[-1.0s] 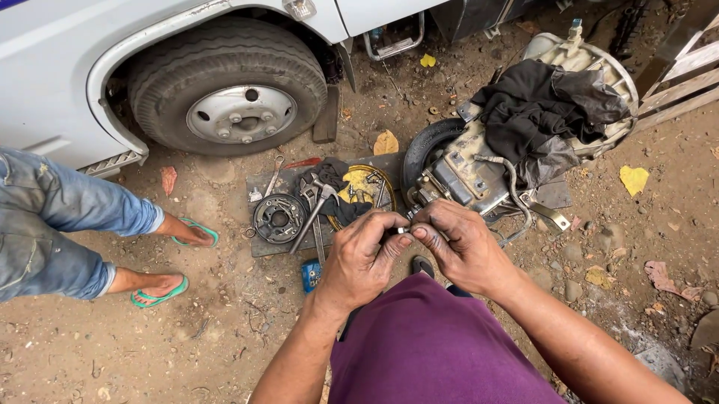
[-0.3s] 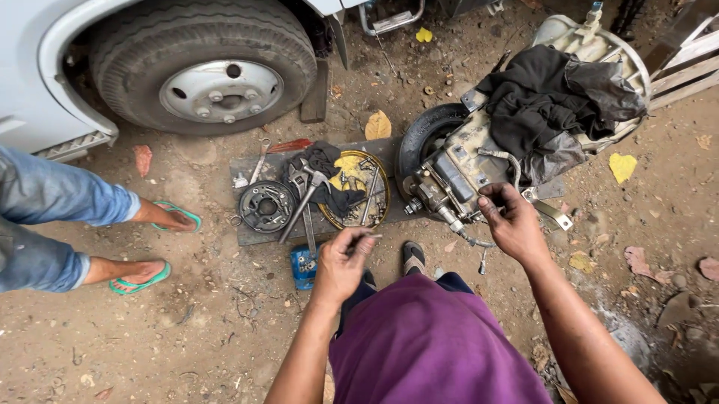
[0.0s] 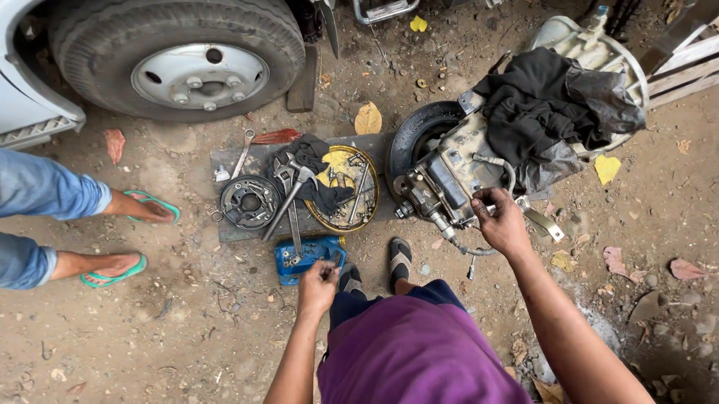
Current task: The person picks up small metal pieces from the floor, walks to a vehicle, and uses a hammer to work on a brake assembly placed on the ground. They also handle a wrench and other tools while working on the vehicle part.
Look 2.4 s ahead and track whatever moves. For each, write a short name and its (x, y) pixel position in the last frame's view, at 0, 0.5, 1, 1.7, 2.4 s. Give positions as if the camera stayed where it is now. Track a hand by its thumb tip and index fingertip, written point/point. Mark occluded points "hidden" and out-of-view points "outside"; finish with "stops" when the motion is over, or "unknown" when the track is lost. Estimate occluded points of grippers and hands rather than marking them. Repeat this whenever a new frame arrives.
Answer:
small metal bolt: (333, 270) (345, 259) hidden hidden hidden
left hand: (338, 272)/(337, 270) (351, 258)/(350, 259) (350, 225)/(350, 227) (371, 210)/(372, 212) (410, 227)/(404, 217)
right hand: (472, 203)/(475, 200) (444, 172)/(451, 154) (441, 180)/(448, 166) (405, 192)/(406, 185) (406, 190)/(405, 184)

